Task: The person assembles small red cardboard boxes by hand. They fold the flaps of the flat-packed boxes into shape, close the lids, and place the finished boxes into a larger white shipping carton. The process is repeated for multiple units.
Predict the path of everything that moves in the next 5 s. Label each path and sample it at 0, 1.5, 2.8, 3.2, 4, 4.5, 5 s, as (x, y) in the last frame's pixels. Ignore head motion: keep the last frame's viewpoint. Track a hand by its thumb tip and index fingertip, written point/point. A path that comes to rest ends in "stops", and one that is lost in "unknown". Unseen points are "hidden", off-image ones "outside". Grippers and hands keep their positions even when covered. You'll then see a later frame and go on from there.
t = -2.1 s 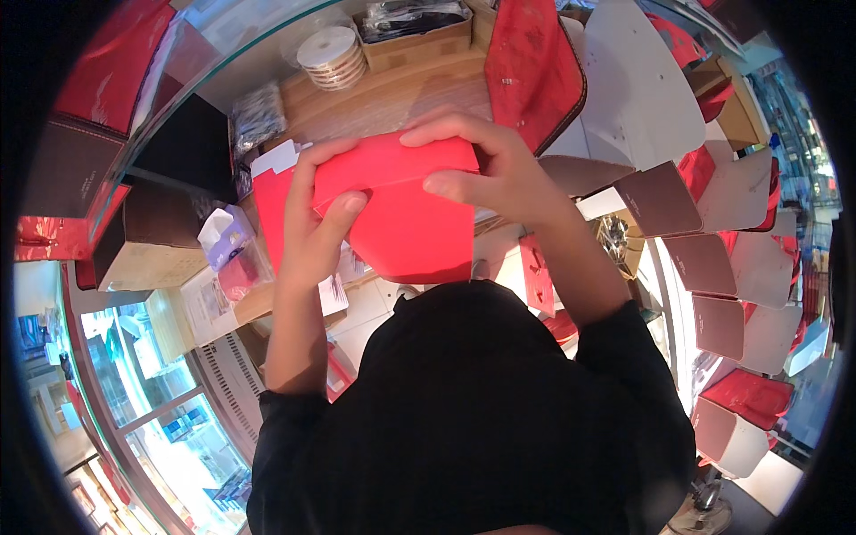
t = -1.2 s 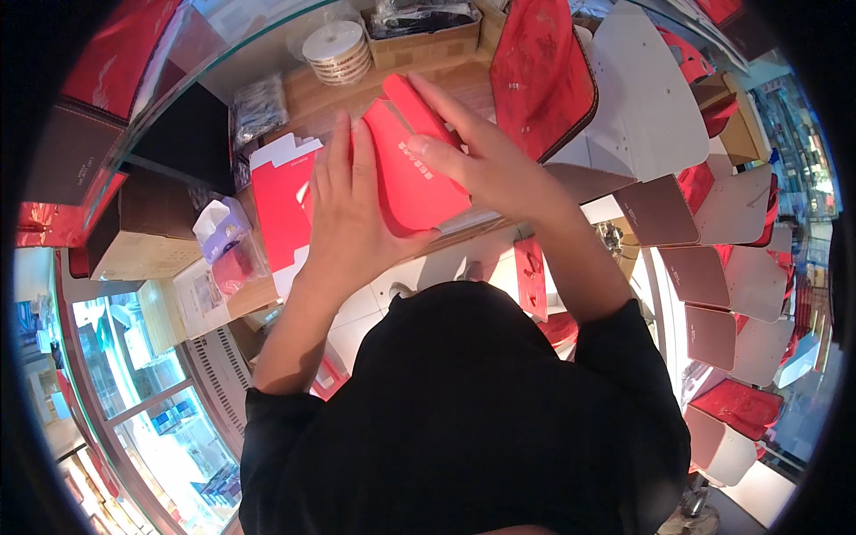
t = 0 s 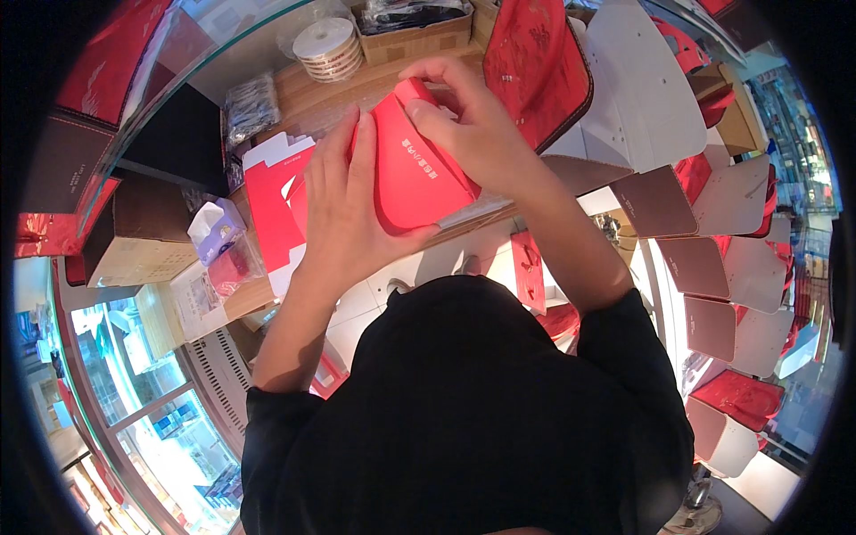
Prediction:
small red cardboard box: (408, 163) (415, 165) (377, 191) (399, 190) (404, 209) (412, 220) (415, 209)
left hand: (423, 224)/(372, 114) (374, 176)/(369, 114) (313, 156)/(279, 116) (371, 181)/(319, 112) (367, 188)/(340, 144) (370, 189)/(357, 171) (369, 178)/(345, 154)
right hand: (410, 108)/(405, 81) (433, 145)/(407, 107) (410, 207)/(417, 116) (423, 191)/(454, 77) (443, 180)/(428, 123) (446, 178)/(447, 155) (445, 171)/(467, 115)

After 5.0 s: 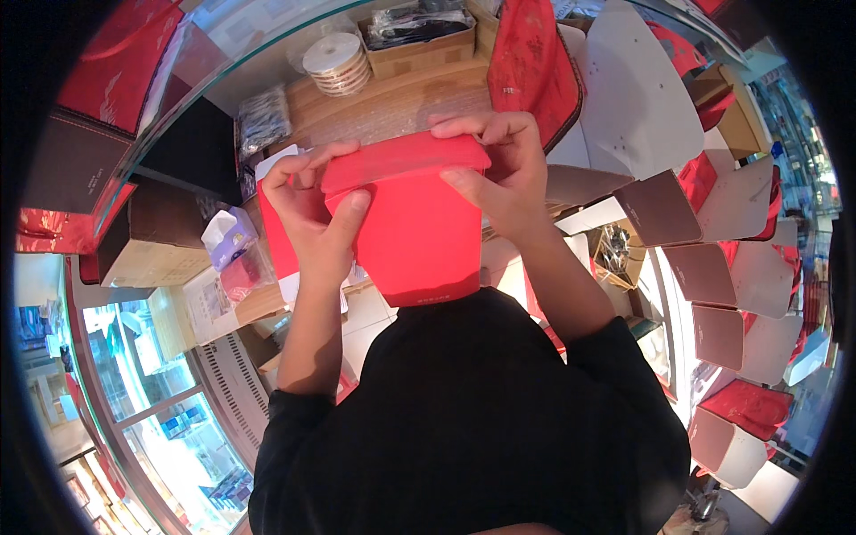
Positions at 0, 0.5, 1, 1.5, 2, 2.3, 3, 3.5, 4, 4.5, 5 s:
small red cardboard box: (412, 218) (411, 214) (410, 210) (406, 216) (401, 163) (404, 172) (407, 171) (408, 171) (415, 174) (405, 171) (398, 184)
left hand: (369, 189)/(347, 166) (385, 209)/(362, 167) (394, 199)/(373, 152) (386, 199)/(368, 153) (427, 221)/(351, 122) (427, 231)/(369, 125) unknown
right hand: (440, 182)/(459, 128) (441, 189)/(440, 147) (425, 204)/(408, 152) (443, 202)/(414, 161) (428, 144)/(421, 92) (427, 151)/(424, 98) (423, 116)/(422, 81) (422, 128)/(419, 86) (428, 125)/(413, 97) (412, 171)/(409, 95) (427, 175)/(405, 129)

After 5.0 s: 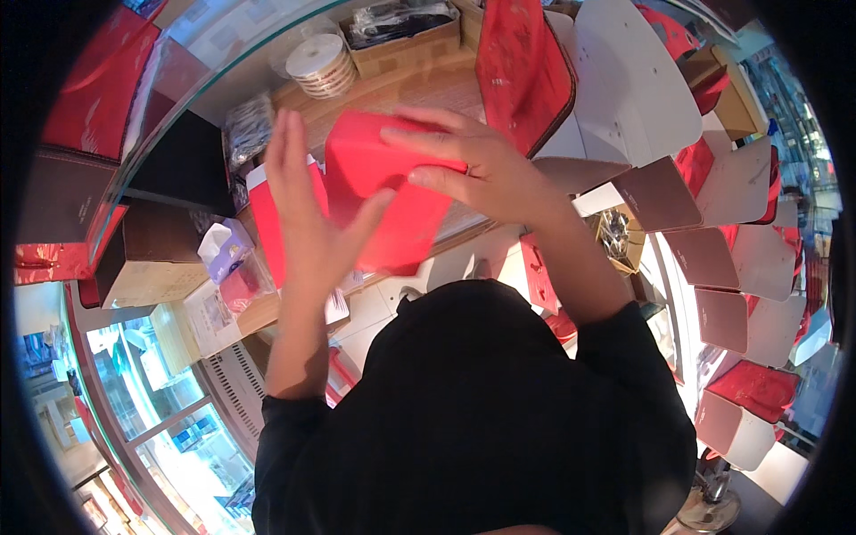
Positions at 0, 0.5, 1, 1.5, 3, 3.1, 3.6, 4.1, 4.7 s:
small red cardboard box: (388, 190) (431, 195) (433, 206) (538, 175) (714, 123) (682, 100) (610, 70) (607, 109) (577, 111)
large red and white gift carton with handles: (566, 102) (566, 102) (566, 102) (566, 102) (566, 102) (566, 102) (575, 106) (576, 102) (584, 95)
left hand: (396, 197)/(336, 116) (380, 180)/(366, 147) (369, 180)/(373, 147) (420, 234)/(316, 118) (617, 173)/(659, 123) (586, 114)/(614, 79) (520, 95)/(541, 75) (512, 95)/(531, 77) (513, 98)/(542, 77)
right hand: (417, 177)/(391, 131) (428, 165)/(415, 141) (433, 173)/(417, 142) (521, 188)/(522, 109) (693, 155)/(737, 123) (684, 103)/(699, 81) (556, 79)/(570, 44) (542, 108)/(536, 83) (526, 118)/(523, 106)

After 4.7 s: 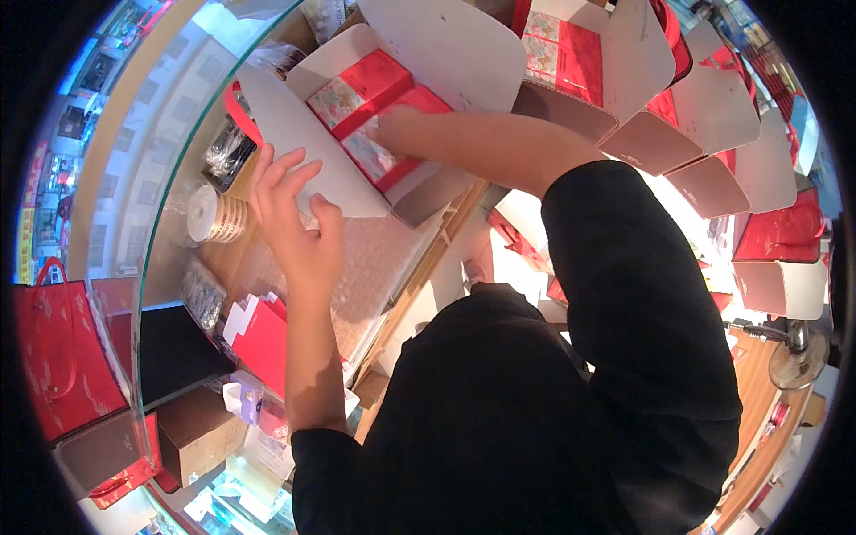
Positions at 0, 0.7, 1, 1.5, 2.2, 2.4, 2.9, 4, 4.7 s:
small red cardboard box: (395, 136) (374, 128) (374, 130) (375, 127) (373, 125) (345, 132) hidden hidden hidden
small red cardboard box: (263, 345) (263, 345) (263, 345) (263, 345) (263, 345) (263, 345) (263, 345) (263, 345) (283, 343)
large red and white gift carton with handles: (381, 123) (368, 127) (370, 129) (372, 126) (376, 121) (385, 120) (388, 106) stops
left hand: (313, 201)/(315, 165) (318, 200)/(324, 170) (320, 197)/(325, 167) (322, 192)/(328, 159) (327, 191)/(332, 155) (333, 213)/(303, 166) (321, 357)/(313, 348) (270, 422)/(262, 412) (330, 376)/(313, 370)
right hand: (393, 144)/(384, 134) (396, 175)/(400, 162) (384, 148)/(390, 138) (385, 158)/(381, 144) (386, 176)/(399, 166) (376, 155)/(390, 142) (324, 304)/(352, 321) (242, 443)/(255, 457) (312, 326)/(321, 317)

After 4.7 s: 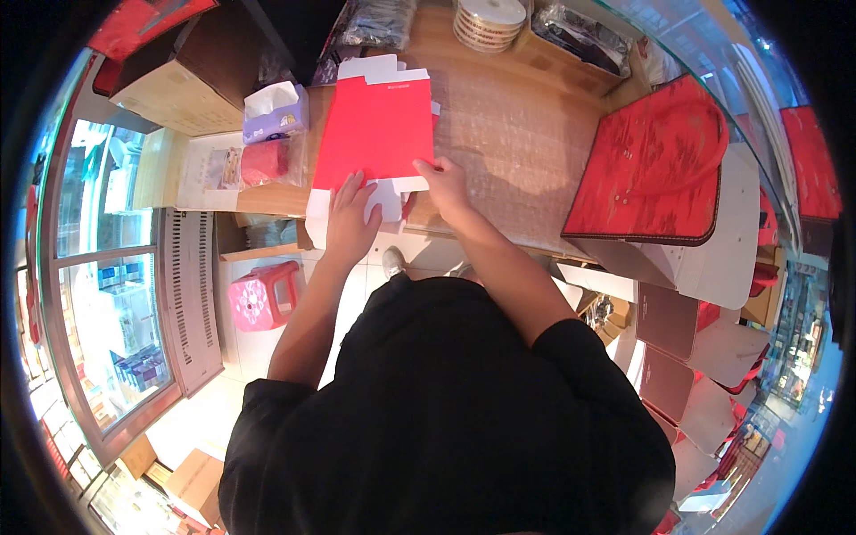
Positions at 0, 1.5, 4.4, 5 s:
small red cardboard box: (374, 134) (533, 180) (507, 173) (503, 169)
left hand: (375, 208)/(371, 184) (535, 202)/(547, 183) unknown
right hand: (414, 162)/(422, 166) (522, 227)/(568, 132) (560, 201)/(568, 177) (551, 186)/(557, 175)

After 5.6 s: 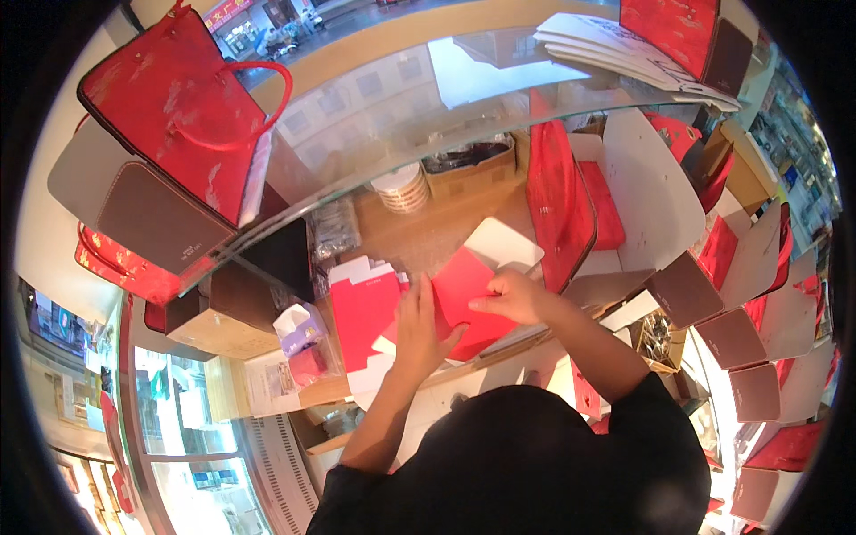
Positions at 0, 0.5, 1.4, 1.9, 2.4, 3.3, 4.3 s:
small red cardboard box: (461, 301) (469, 312) (455, 304) (448, 307) (443, 294) (466, 309) (457, 311)
left hand: (464, 330)/(420, 276) (473, 338)/(426, 284) (445, 322)/(432, 306) (441, 316)/(429, 297) (433, 304)/(421, 289) (454, 319)/(422, 295) (446, 323)/(415, 297)
right hand: (473, 307)/(494, 305) (466, 306)/(482, 295) (481, 310)/(480, 286) (477, 315)/(473, 271) (501, 272)/(524, 214) (689, 107)/(712, 70) unknown

